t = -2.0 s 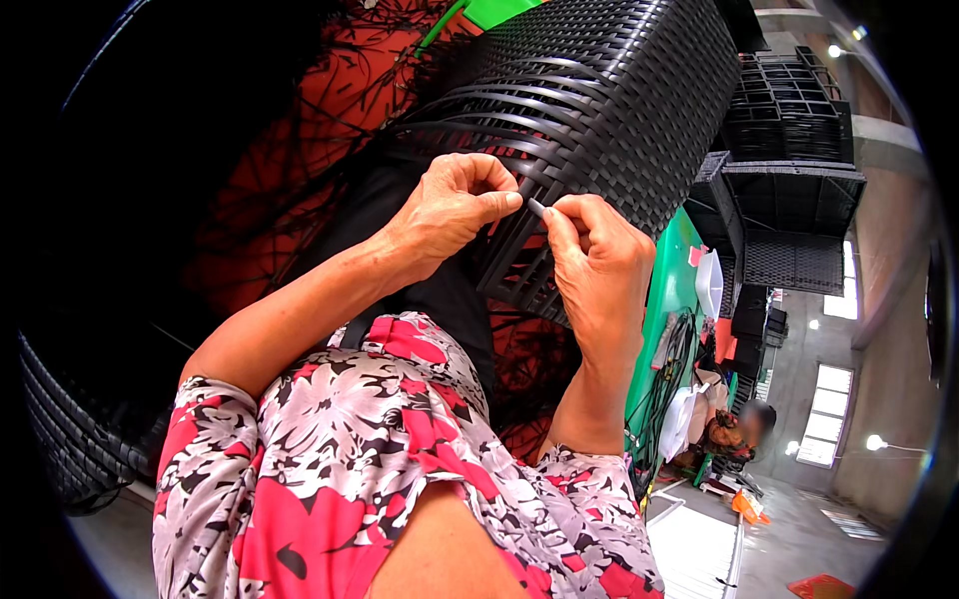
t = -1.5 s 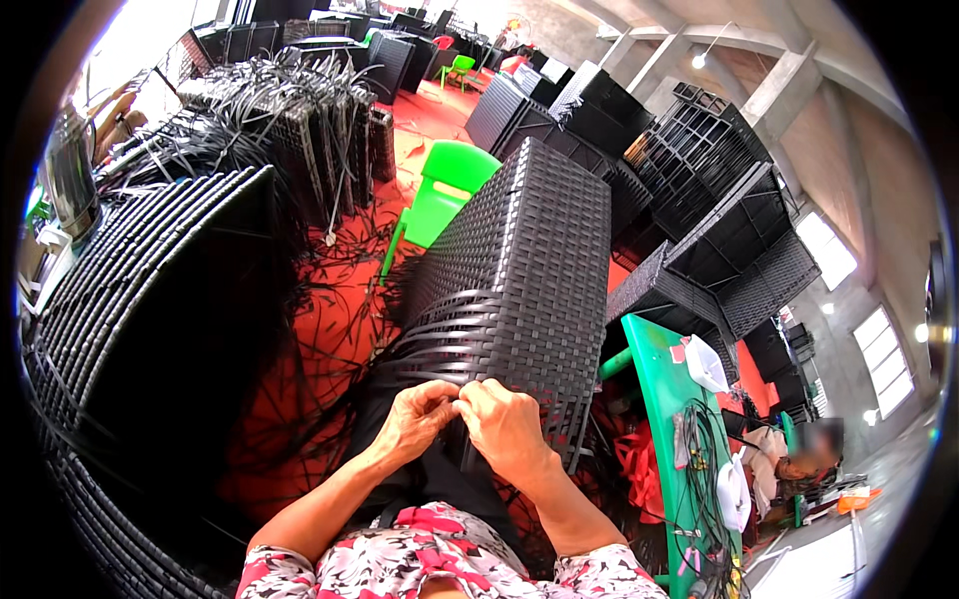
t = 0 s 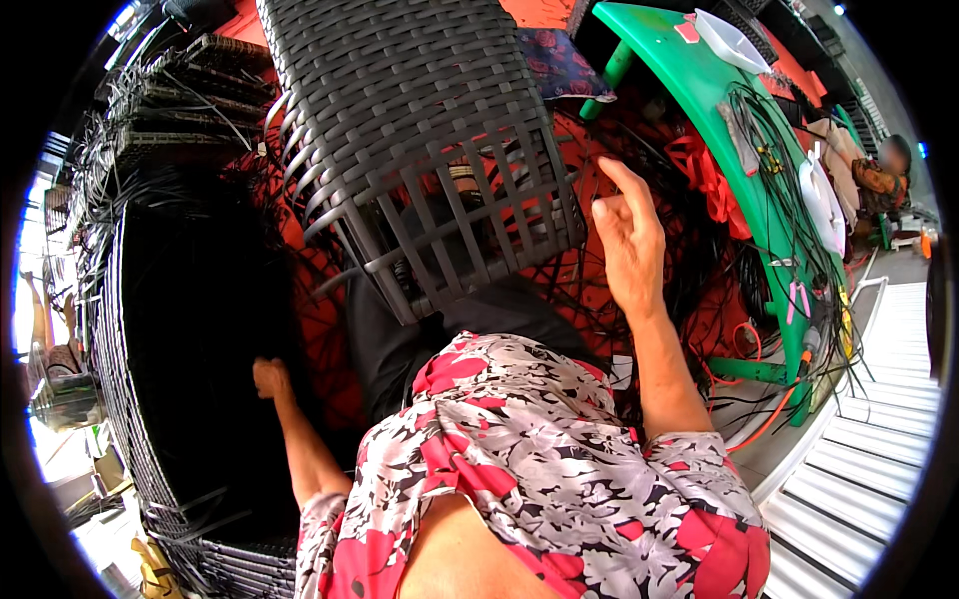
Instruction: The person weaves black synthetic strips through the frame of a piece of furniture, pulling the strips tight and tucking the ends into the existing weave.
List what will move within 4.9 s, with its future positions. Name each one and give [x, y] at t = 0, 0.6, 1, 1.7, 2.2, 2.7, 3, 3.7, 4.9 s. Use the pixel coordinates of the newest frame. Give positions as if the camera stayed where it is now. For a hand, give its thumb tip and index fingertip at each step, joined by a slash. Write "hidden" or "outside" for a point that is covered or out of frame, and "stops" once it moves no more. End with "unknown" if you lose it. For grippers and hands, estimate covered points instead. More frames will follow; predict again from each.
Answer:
black woven furniture frame: [420, 127] [420, 127] [420, 127] [416, 99] [416, 98] [413, 105] [405, 131] [393, 126] [420, 121]
black synthetic weaving strip: [337, 280] [452, 216] [298, 237] [296, 252] [311, 250] [308, 257] [291, 249] hidden hidden
left hand: [272, 357]/[266, 363] [357, 277]/[353, 287] [236, 257]/[245, 262] [277, 261]/[258, 242] [311, 265]/[295, 243] [304, 268]/[294, 260] [283, 250]/[275, 275] [382, 205]/[313, 149] [347, 216]/[282, 183]
right hand: [593, 204]/[601, 168] [581, 156]/[585, 145] [598, 106]/[592, 91] [550, 125]/[516, 132] [550, 116]/[513, 127] [544, 109]/[498, 128] [552, 106]/[499, 147] [460, 169]/[445, 90] [514, 185]/[471, 181]

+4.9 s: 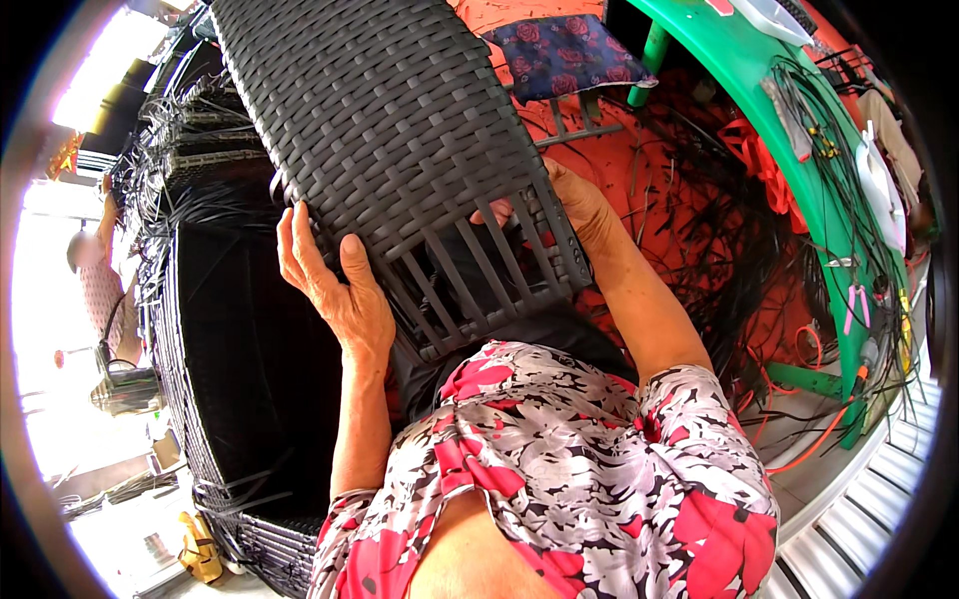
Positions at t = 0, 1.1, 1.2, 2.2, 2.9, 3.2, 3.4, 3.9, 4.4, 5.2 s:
black woven furniture frame: [402, 142] [390, 155] [390, 155] [390, 155] [390, 155] [390, 155] [390, 155] [398, 151] [386, 159] [384, 163]
black synthetic weaving strip: hidden [777, 242] [782, 254] [496, 148] [562, 257] [539, 206] [616, 161] [556, 205] [536, 223] [479, 233]
left hand: [357, 233]/[301, 206] [679, 236]/[677, 220] [686, 268]/[685, 240] [182, 128]/[204, 105] [645, 247]/[650, 217] [699, 304]/[706, 267] [623, 290]/[632, 252] [512, 222]/[499, 204] [487, 228]/[483, 226] [461, 253]/[462, 245]
right hand: [528, 187]/[487, 186] [899, 261]/[881, 223] [908, 246]/[898, 213] [750, 250]/[757, 204] [594, 236]/[561, 189] [571, 249]/[547, 247] [644, 193]/[637, 183] [592, 218]/[603, 221] [560, 216]/[554, 187] [502, 245]/[488, 230]

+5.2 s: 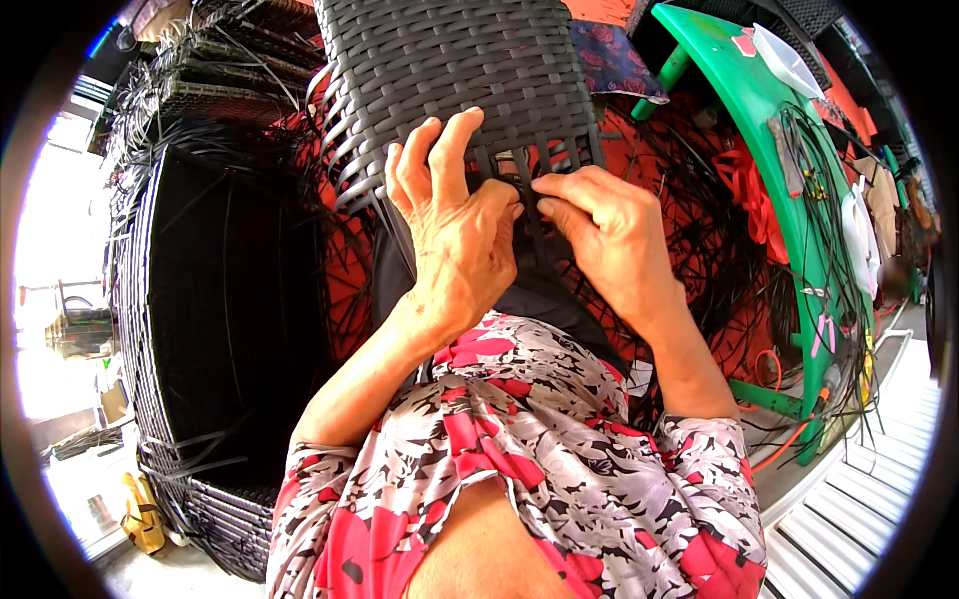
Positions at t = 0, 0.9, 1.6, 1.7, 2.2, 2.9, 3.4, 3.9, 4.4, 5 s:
black synthetic weaving strip: [527, 192] [458, 229] [445, 224] [443, 228] [327, 186] [493, 185] [467, 196] [498, 177] [397, 178] [461, 162]
left hand: [501, 209]/[508, 201] [444, 237]/[444, 229] [436, 244]/[403, 228] [435, 243]/[403, 224] [182, 255]/[184, 256] [394, 212]/[384, 217] [404, 223]/[385, 249] [387, 204]/[378, 214] [169, 253]/[173, 254] [367, 201]/[365, 194]
right hand: [548, 208]/[541, 190] [473, 242]/[466, 214] [470, 227]/[471, 219] [464, 228]/[462, 218] [525, 174]/[520, 142] [635, 221]/[632, 244] [644, 205]/[629, 247] [627, 117]/[649, 112] [664, 117]/[661, 106] [686, 72]/[675, 61]

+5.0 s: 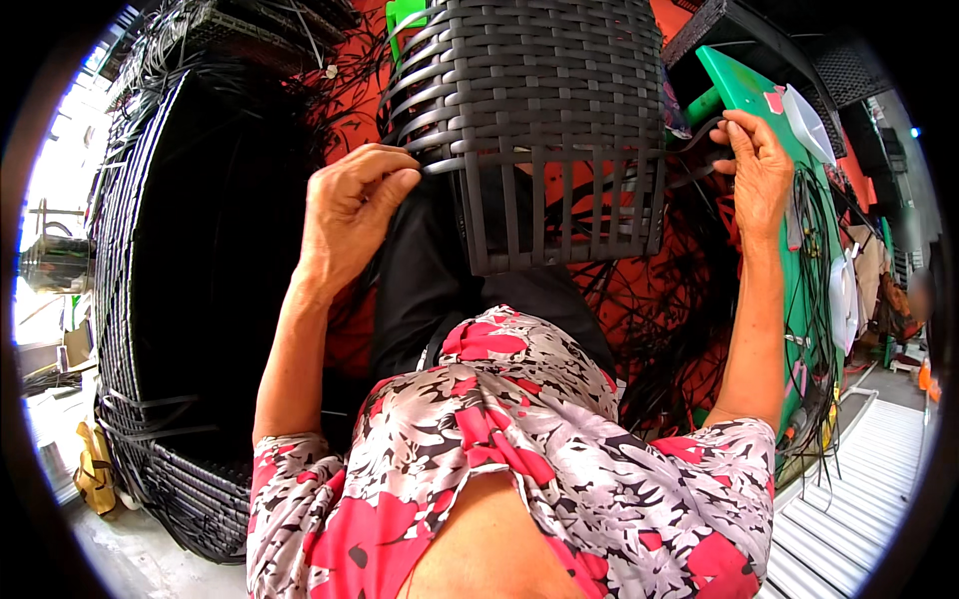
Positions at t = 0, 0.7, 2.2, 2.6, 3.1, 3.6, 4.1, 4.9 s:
black woven furniture frame: [539, 105] [539, 105] [547, 72] [560, 79] [540, 7] [538, 8] [530, 3] [529, 25]
black synthetic weaving strip: [517, 156] [373, 163] [552, 157] [551, 163] [381, 186] [398, 167] [402, 161] [382, 189]
left hand: [414, 174]/[412, 166] [283, 171]/[276, 185] [497, 230]/[430, 170] [517, 244]/[444, 182] [420, 182]/[420, 181] [435, 165]/[444, 176] [446, 159]/[438, 139] [417, 196]/[418, 180]
right hand: [733, 122]/[724, 109] [665, 144]/[666, 127] [645, 171]/[629, 163] [647, 146]/[626, 151] [646, 152]/[622, 146] [643, 142]/[626, 157] [632, 140]/[616, 146] [610, 180]/[592, 170]

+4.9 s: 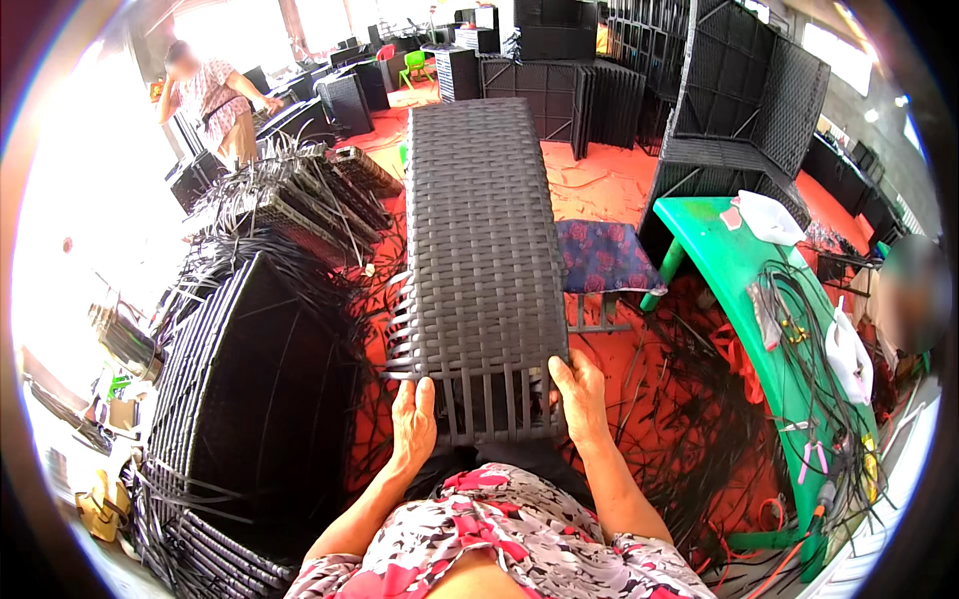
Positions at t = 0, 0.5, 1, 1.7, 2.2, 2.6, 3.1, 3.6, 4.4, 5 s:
black woven furniture frame: [482, 262] [491, 257] [479, 303] [529, 308] stops
black synthetic weaving strip: [405, 374] [421, 380] [398, 382] [577, 366] [670, 375] [720, 396] [636, 331] [604, 307] [594, 323] [603, 424]
left hand: [427, 380]/[430, 370] [458, 388]/[447, 371] [433, 407]/[409, 424] [532, 415]/[526, 400] [652, 380]/[663, 363] [649, 412]/[653, 394] [652, 318]/[660, 335] [482, 185]/[508, 190] [647, 384]/[655, 389] [557, 400]/[568, 394]
right hand: [555, 357]/[549, 353] [594, 354]/[561, 359] [549, 375]/[543, 376] [586, 373]/[575, 361] [684, 394]/[682, 396] [813, 363]/[788, 349] [660, 392]/[656, 345] [705, 410]/[713, 381] [636, 339]/[615, 326] [653, 441]/[647, 436]

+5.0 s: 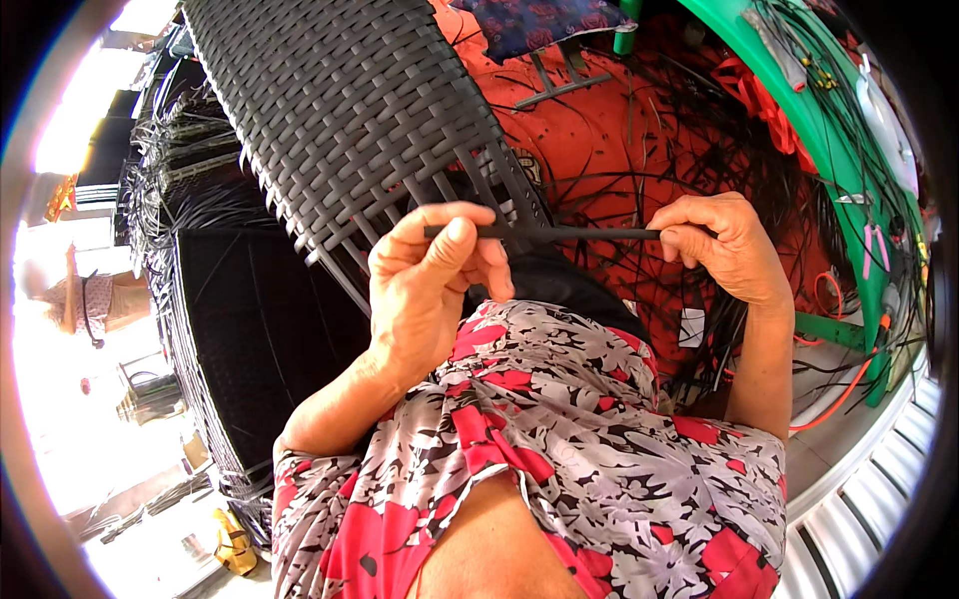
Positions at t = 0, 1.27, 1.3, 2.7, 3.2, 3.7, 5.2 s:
black woven furniture frame: [352, 127] [364, 130] [361, 138] [354, 139] [358, 132] [362, 127] [357, 149]
black synthetic weaving strip: [569, 234] [564, 177] [562, 179] [497, 198] [481, 200] [552, 140] [436, 224]
left hand: [468, 229]/[490, 209] [506, 216]/[499, 192] [507, 217]/[499, 192] [452, 242]/[438, 213] [459, 228]/[451, 206] [451, 224]/[448, 196] [394, 258]/[384, 233]
right hand: [663, 237]/[652, 230] [611, 177]/[618, 178] [611, 176]/[619, 178] [526, 212]/[530, 198] [499, 208]/[501, 201] [495, 230]/[492, 220] [469, 232]/[462, 220]

